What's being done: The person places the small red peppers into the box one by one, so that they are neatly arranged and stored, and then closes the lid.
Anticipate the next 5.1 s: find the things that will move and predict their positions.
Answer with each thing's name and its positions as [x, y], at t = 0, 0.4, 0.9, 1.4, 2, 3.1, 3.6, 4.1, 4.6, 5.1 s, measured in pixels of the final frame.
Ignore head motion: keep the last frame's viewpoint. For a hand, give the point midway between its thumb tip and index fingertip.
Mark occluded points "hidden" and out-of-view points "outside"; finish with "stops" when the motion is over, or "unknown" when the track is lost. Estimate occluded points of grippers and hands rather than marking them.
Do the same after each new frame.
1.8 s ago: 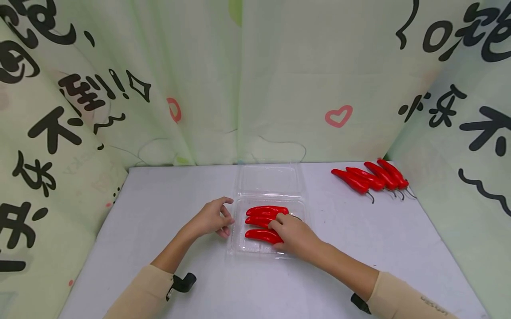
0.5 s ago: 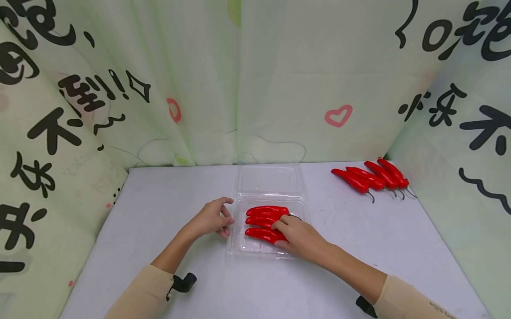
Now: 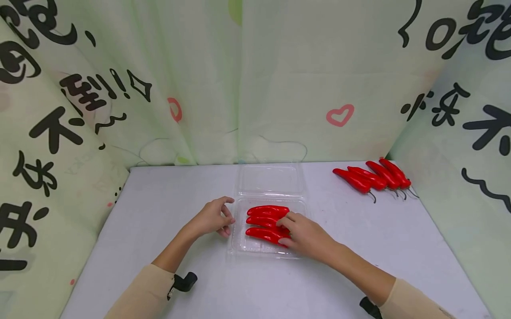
red chili pepper: [353, 180] [353, 180] [353, 180] [353, 180] [351, 179] [349, 180] [349, 180] [346, 184] [339, 193] [327, 199]
right hand: [289, 234] [301, 222] [327, 202] [350, 184] [360, 181] [360, 184] [360, 183] [357, 189] [352, 197] [340, 202]

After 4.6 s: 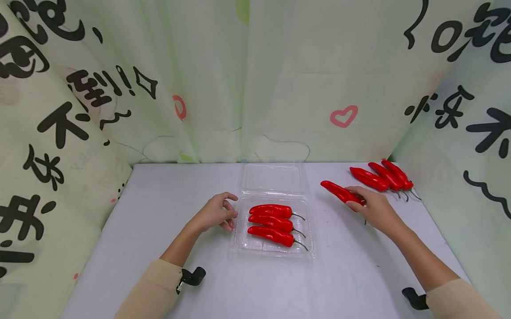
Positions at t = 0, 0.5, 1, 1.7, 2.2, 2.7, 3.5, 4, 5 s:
red chili pepper: [342, 193] [329, 198] [306, 207] [272, 220] [264, 233] [262, 240] stops
right hand: [354, 197] [342, 202] [321, 210] [288, 223] [278, 234] [276, 241] [275, 242] [276, 242] [284, 244]

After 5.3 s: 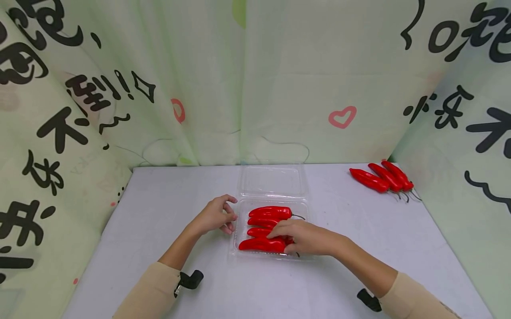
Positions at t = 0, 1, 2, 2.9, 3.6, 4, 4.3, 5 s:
right hand: [286, 245] [290, 245] [286, 244] [288, 239] [322, 202] [350, 187] [365, 181] [383, 180]

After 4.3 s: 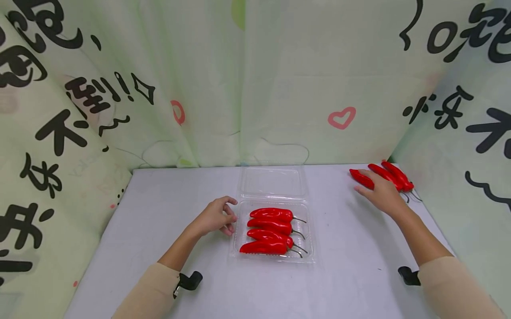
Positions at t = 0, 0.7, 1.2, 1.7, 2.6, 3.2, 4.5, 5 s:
plump red chili pepper: [366, 181] [368, 180] [366, 181] [365, 182] [355, 185] [336, 189] [287, 200] [277, 205]
right hand: [365, 181] [383, 181] [381, 184] [380, 187] [369, 191] [350, 194] [305, 202] [295, 206]

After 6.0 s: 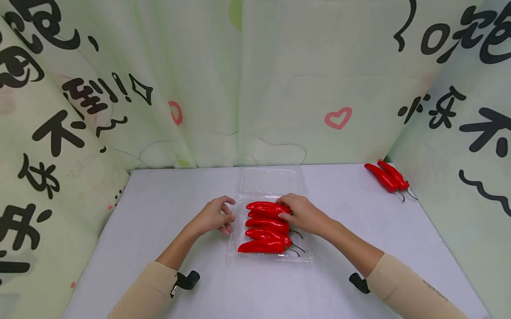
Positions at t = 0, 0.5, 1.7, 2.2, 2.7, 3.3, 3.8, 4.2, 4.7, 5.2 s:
right hand: [287, 210] [287, 210] [291, 209] [309, 195] [341, 181] [381, 175] [389, 179] [389, 182] stops

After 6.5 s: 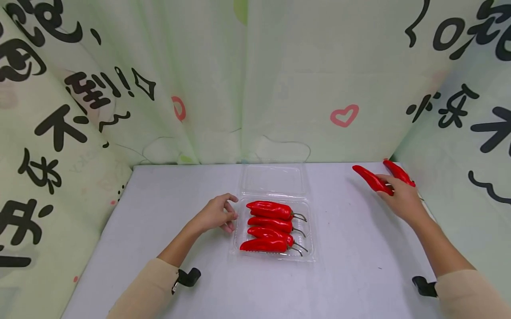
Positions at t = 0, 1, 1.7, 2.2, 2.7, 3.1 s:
red chili pepper: [373, 180] [332, 190] [298, 199] [282, 206] [273, 216] [271, 219]
right hand: [384, 186] [347, 194] [316, 202] [300, 209] [292, 216] [289, 219]

